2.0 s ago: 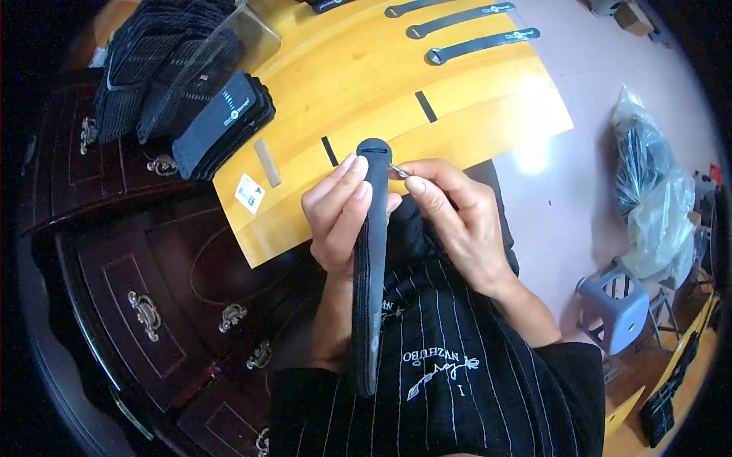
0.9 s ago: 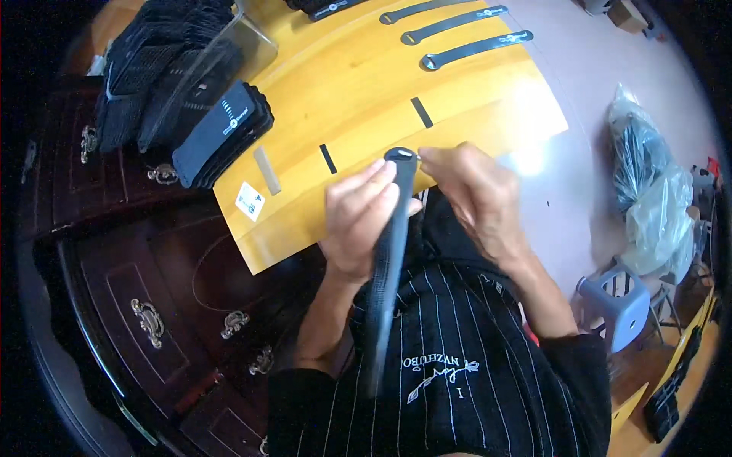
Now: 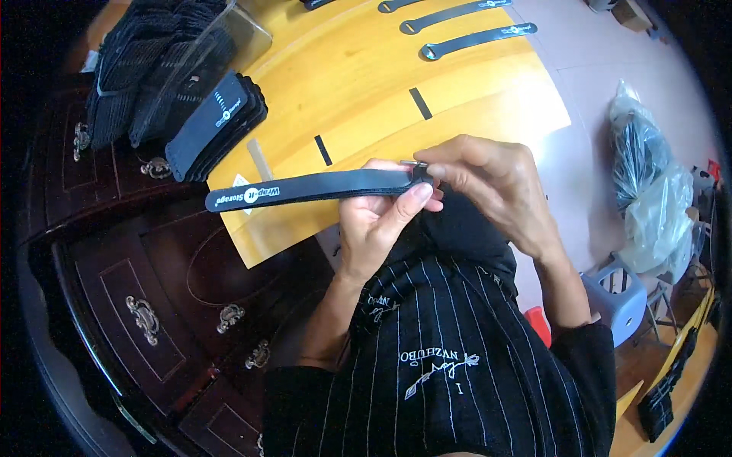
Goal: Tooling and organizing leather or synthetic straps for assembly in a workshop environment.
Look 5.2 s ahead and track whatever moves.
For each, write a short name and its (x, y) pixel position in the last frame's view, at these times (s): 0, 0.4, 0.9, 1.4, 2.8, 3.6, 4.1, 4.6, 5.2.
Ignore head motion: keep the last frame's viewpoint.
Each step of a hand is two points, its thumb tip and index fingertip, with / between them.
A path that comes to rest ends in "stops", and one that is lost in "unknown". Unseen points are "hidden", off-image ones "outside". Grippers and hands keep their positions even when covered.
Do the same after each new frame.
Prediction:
stack of black straps: (318, 186) (355, 147) (379, 128) (501, 205) (313, 148) (317, 169) (340, 190) (356, 205) (354, 207)
small seam ripper tool: (421, 165) (431, 164) (445, 164) hidden (476, 81) (456, 177) (436, 199) (449, 197) (449, 196)
black strap with white logo: hidden hidden hidden (561, 108) (521, 64) (509, 68) stops
left hand: (423, 190)/(417, 171) (416, 203)/(438, 205) (390, 179)/(436, 199) (478, 242)/(462, 278) (339, 196)/(375, 182) (365, 183)/(372, 148) (398, 187)/(393, 153) (419, 196)/(399, 157) (422, 191)/(399, 158)
right hand: (440, 168)/(432, 157) (412, 166)/(396, 142) (419, 208)/(406, 150) (584, 75)/(579, 75) (463, 92)/(477, 74) (464, 192)/(466, 189) (450, 215)/(448, 203) (461, 214)/(457, 198) (461, 209)/(457, 196)

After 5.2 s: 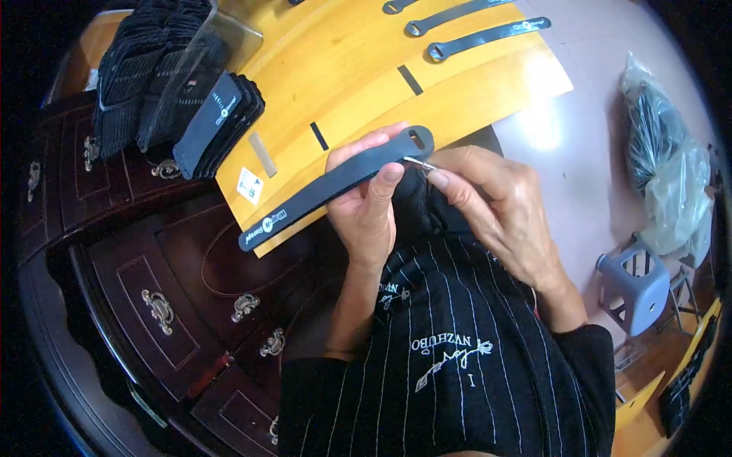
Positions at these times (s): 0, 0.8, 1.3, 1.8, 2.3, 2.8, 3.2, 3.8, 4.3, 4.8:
stack of black straps: (333, 186) (372, 239) (371, 232) (379, 243) (322, 176) (327, 164) (316, 163) (352, 158) (418, 137) (345, 155)
small seam ripper tool: (427, 167) (416, 151) (398, 141) (403, 130) (427, 158) (433, 149) (451, 170) (488, 173) (512, 49) (553, 96)
left hand: (397, 165)/(375, 135) (402, 163)/(387, 148) (392, 154)/(380, 143) (402, 165)/(396, 161) (419, 159)/(400, 135) (433, 171)/(428, 157) (411, 173)/(420, 157) (453, 211)/(467, 217) (408, 204)/(442, 210) (341, 236)/(366, 242)
right hand: (439, 179)/(437, 167) (425, 161)/(421, 152) (409, 151)/(408, 141) (412, 138)/(405, 126) (444, 167)/(435, 151) (451, 155)/(445, 145) (442, 175)/(437, 158) (446, 185)/(444, 181) (477, 53)/(475, 57) unknown

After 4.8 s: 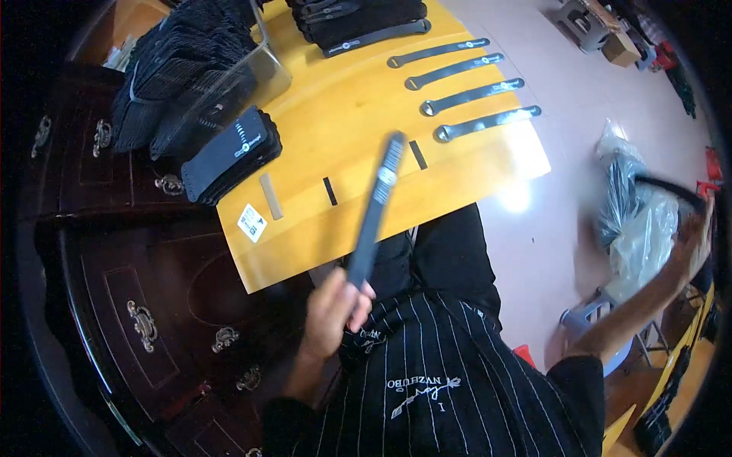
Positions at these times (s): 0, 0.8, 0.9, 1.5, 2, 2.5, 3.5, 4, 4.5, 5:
stack of black straps: (373, 217) (312, 89) (309, 88) (328, 96) stops
small seam ripper tool: (536, 188) (561, 242) (542, 234) (445, 214) (467, 220) (455, 144) (447, 132) (444, 133) (445, 134) (497, 127)
black strap with white logo: (672, 189) (518, 266) (495, 262) (429, 222) (383, 219) (376, 179) (376, 168) (374, 169) (376, 168) (371, 163)
left hand: (348, 283)/(366, 291) (326, 104)/(324, 125) (318, 104)/(312, 121) (429, 248)/(421, 215) (350, 207)/(356, 200) (324, 197)/(327, 187) (324, 185)/(322, 180) (327, 186)/(322, 181) (323, 186)/(319, 187) (423, 166)/(420, 148)
right hand: (690, 217)/(704, 196) (533, 239)/(529, 232) (511, 231)/(509, 224) (417, 216)/(422, 209) (445, 241)/(452, 245) (434, 156)/(445, 169) (432, 140)/(447, 143) (432, 140)/(446, 140) (431, 141)/(450, 135) (489, 133)/(491, 120)

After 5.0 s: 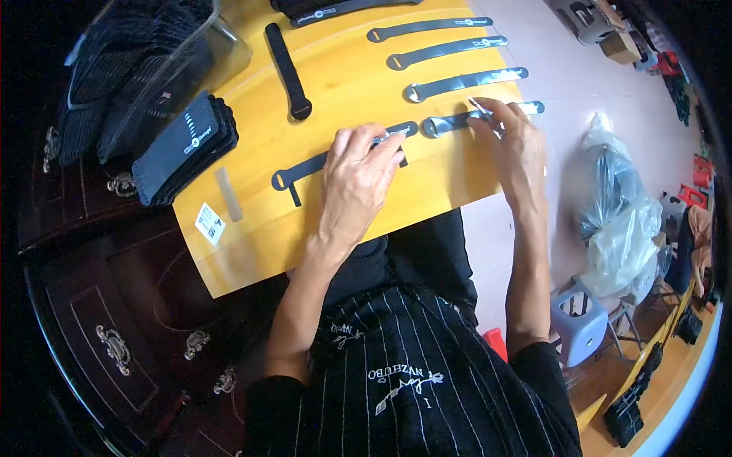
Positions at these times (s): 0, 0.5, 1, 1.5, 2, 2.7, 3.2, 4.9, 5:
small seam ripper tool: (486, 115) (492, 135) (461, 170) (469, 159) (464, 135) (462, 129) (464, 131) (447, 132) (447, 131)
black strap with white logo: (480, 117) (491, 147) (435, 179) (365, 193) (348, 175) stops
left hand: (398, 158)/(396, 137) (412, 165)/(406, 132) (396, 194)/(393, 187) (293, 218)/(300, 208) (285, 196)/(282, 189) (288, 193)/(283, 190) (292, 191)/(286, 191) (284, 198)/(276, 197) (283, 197)/(277, 196)
right hand: (477, 121)/(480, 106) (481, 148)/(489, 138) (456, 183)/(461, 176) (447, 168)/(447, 169) (438, 153)/(455, 158) (436, 143)/(447, 150) (437, 145)/(447, 151) (420, 144)/(438, 147) (420, 143)/(436, 140)

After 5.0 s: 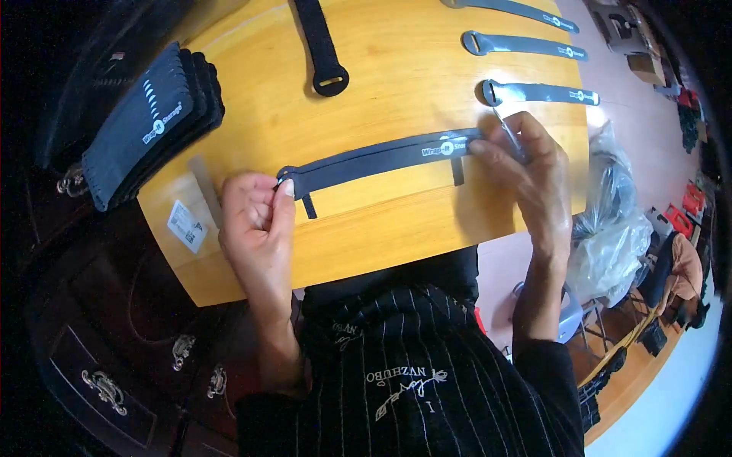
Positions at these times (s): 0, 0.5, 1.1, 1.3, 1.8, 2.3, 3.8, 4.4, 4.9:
small seam ripper tool: (511, 137) (517, 129) (420, 146) (416, 138) (543, 98) (493, 219) (537, 178) (532, 164) (522, 153)
black strap with white logo: (543, 93) (543, 93) (543, 93) (543, 93) (542, 95) (478, 225) (380, 187) (377, 180) (379, 177)
left hand: (285, 186)/(278, 185) (287, 183)/(282, 186) (348, 190)/(356, 165) (346, 189)/(357, 165) (349, 188)/(361, 163) (442, 231)/(455, 212) (295, 203)/(284, 196) (295, 192)/(282, 191) (290, 193)/(277, 192)
right hand: (477, 142)/(492, 141) (482, 138)/(490, 142) (412, 152)/(439, 149) (407, 151)/(425, 138) (538, 104)/(543, 91) (481, 229)/(489, 213) (505, 182)/(510, 185) (500, 172)/(508, 176) (491, 161)/(502, 169)

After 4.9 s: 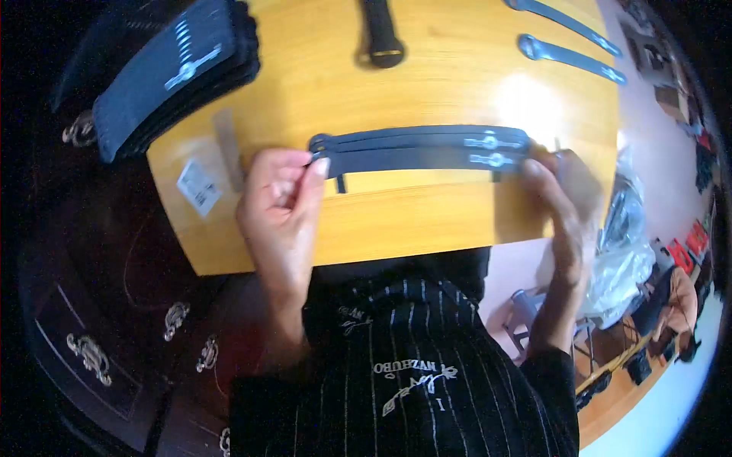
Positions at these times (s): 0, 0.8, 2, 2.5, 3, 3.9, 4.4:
small seam ripper tool: (560, 160) (546, 156) (483, 144) (569, 91) (587, 111) (573, 157) (561, 185)
black strap with white logo: (419, 159) (415, 156) (411, 149) (427, 147) (420, 144) stops
black strap with white logo: (575, 58) (575, 58) (575, 58) (575, 58) (579, 115) (425, 200) (413, 170)
left hand: (321, 162)/(307, 159) (313, 167)/(300, 164) (371, 166)/(368, 156) (373, 158)/(371, 149) (374, 175)/(379, 154) (338, 215)/(345, 201) (322, 176)/(312, 166)
right hand: (531, 162)/(538, 172) (518, 152)/(528, 165) (465, 153)/(490, 151) (559, 90)/(564, 87) (578, 112)/(585, 106) (521, 211)/(520, 199) (532, 184)/(538, 190)

